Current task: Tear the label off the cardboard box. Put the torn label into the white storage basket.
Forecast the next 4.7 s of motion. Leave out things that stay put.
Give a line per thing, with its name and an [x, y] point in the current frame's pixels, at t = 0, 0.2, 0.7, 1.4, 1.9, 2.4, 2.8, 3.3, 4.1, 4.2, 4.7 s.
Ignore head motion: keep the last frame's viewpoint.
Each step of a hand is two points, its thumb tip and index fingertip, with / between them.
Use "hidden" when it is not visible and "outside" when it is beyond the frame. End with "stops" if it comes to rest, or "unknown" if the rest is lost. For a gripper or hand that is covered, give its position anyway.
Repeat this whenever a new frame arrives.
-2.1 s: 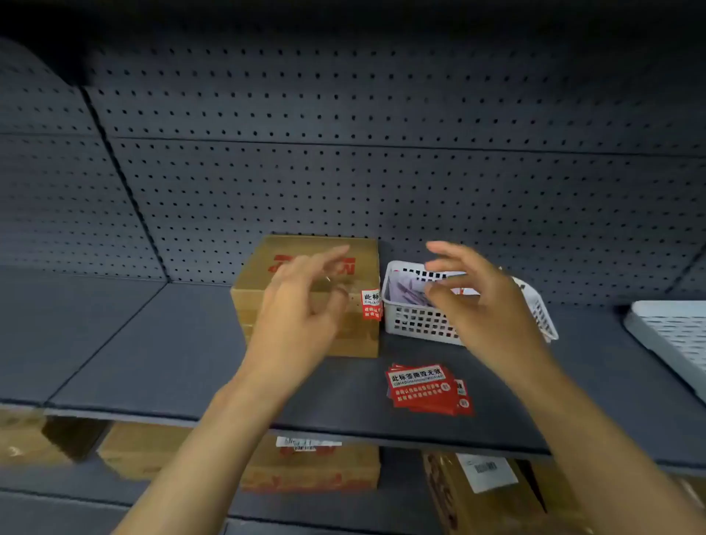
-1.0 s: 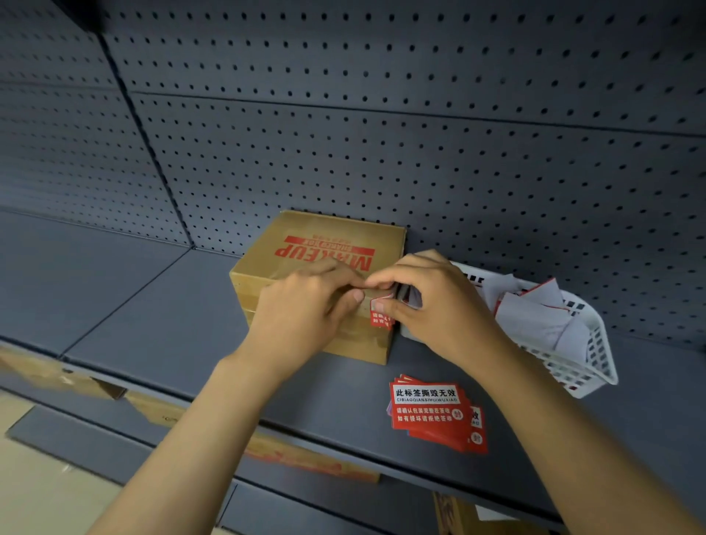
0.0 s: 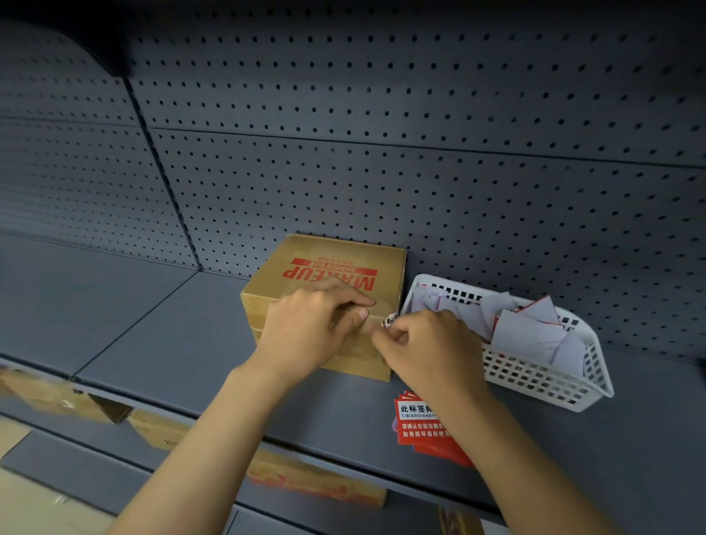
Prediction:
torn red and white label: [389, 321] [391, 324] [420, 335] [551, 337] [580, 326] [544, 319] [560, 323] [579, 311] [509, 330] [508, 331] [505, 340]
left hand: [366, 307]/[371, 299] [377, 314]/[371, 301] [379, 321]/[371, 302] [505, 331]/[513, 316] [543, 334]/[566, 333] [510, 310]/[516, 302] [525, 298]/[532, 300] [538, 290]/[546, 294] [437, 311]/[465, 297] [434, 327]/[460, 318] [401, 381]/[424, 379]
right hand: [374, 321]/[394, 349] [387, 330]/[405, 358] [432, 338]/[446, 364] [549, 340]/[549, 363] [550, 322]/[550, 347] [536, 310]/[541, 310] [537, 316]/[538, 322] [553, 305]/[546, 301] [497, 303]/[486, 303] [474, 325]/[466, 322] [436, 419]/[432, 386]

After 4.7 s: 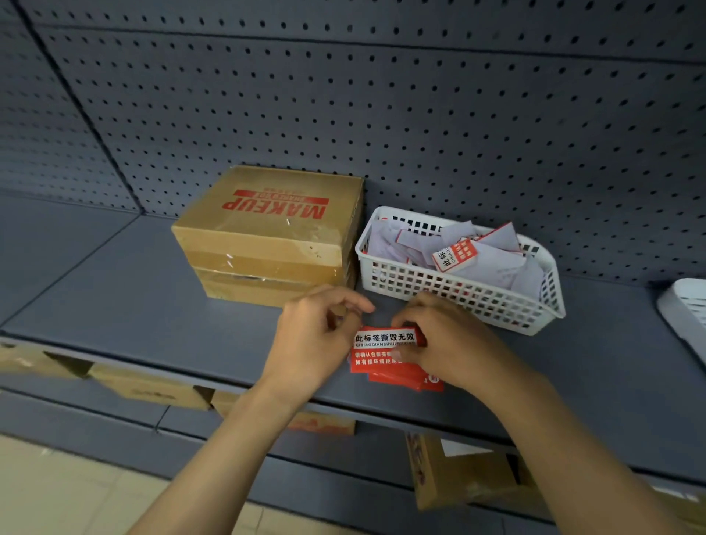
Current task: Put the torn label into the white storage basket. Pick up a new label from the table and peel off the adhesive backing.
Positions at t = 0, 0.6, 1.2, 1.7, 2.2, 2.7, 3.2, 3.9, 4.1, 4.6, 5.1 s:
new red and white label: [385, 349] [399, 293] [401, 236] [381, 210] [383, 223] [347, 235] [366, 265] [371, 263] [373, 262] [391, 223] [423, 219]
white backing paper: hidden hidden hidden hidden hidden hidden hidden hidden hidden [438, 234] [575, 242]
left hand: [353, 314]/[375, 309] [350, 279]/[363, 282] [341, 292]/[360, 273] [343, 270]/[356, 256] [337, 236]/[347, 235] [354, 249]/[353, 248] [362, 246]/[364, 254] [381, 249]/[383, 255] [384, 248]/[385, 251] [354, 209]/[355, 230] [409, 174]/[400, 211]
right hand: [390, 350]/[388, 319] [415, 257]/[404, 263] [429, 208]/[412, 198] [430, 203]/[425, 198] [421, 223]/[436, 188] [366, 231]/[350, 219] [375, 239]/[355, 245] [391, 247]/[379, 243] [396, 246]/[381, 244] [489, 212]/[472, 218] [664, 228]/[643, 234]

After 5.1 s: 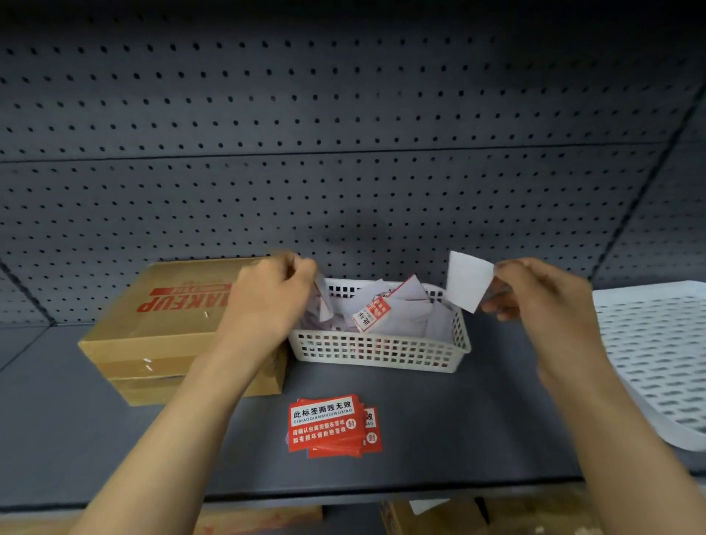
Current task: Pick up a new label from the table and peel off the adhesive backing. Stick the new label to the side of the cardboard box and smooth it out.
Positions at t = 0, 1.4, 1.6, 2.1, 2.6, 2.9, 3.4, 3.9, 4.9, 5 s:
new red and white label: [322, 296] [257, 306] [197, 325] [148, 378] [177, 382] [180, 375] [182, 371] [172, 369] stops
white backing paper: [469, 281] hidden [367, 317] stops
left hand: [304, 259]/[300, 293] [218, 309]/[210, 304] [149, 328]/[141, 316] [100, 372]/[85, 378] [135, 377]/[130, 381] [141, 368]/[140, 378] [144, 367]/[137, 380] [152, 369]/[98, 331] [141, 358]/[110, 331] [140, 360]/[112, 330]
right hand: [502, 274]/[487, 281] [282, 284]/[296, 272] [226, 311]/[236, 320] [173, 367]/[180, 375] [194, 374]/[203, 378] [198, 365]/[207, 371] [203, 361]/[213, 364] [140, 372]/[193, 403] [176, 354]/[227, 383] [184, 354]/[232, 383]

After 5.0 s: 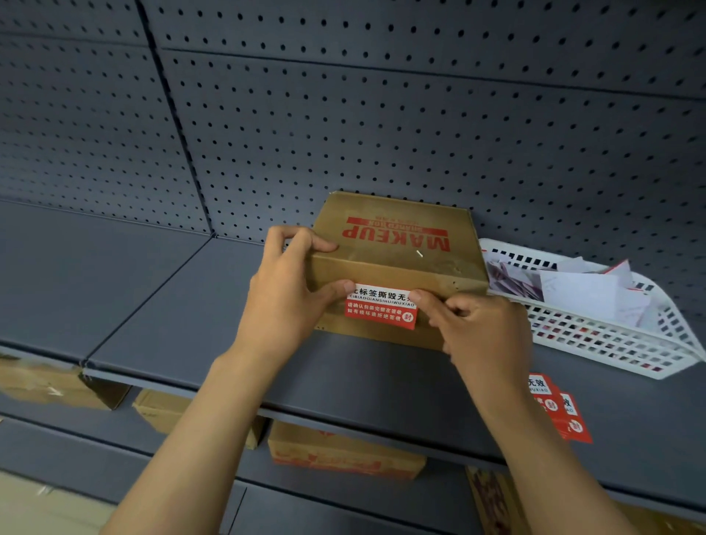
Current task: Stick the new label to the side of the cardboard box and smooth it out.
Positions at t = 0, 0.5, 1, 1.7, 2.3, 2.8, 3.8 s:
left hand: [356, 285]/[331, 249] [357, 301]/[328, 250] [370, 309]/[330, 249] [356, 314]/[329, 250] [368, 320]/[330, 250] [346, 319]/[331, 251] [373, 285]/[364, 248]
right hand: [416, 289]/[438, 330] [399, 300]/[436, 340] [380, 307]/[425, 344] [385, 315]/[427, 351] [377, 319]/[424, 357] [430, 324]/[456, 362] [587, 265]/[581, 294]

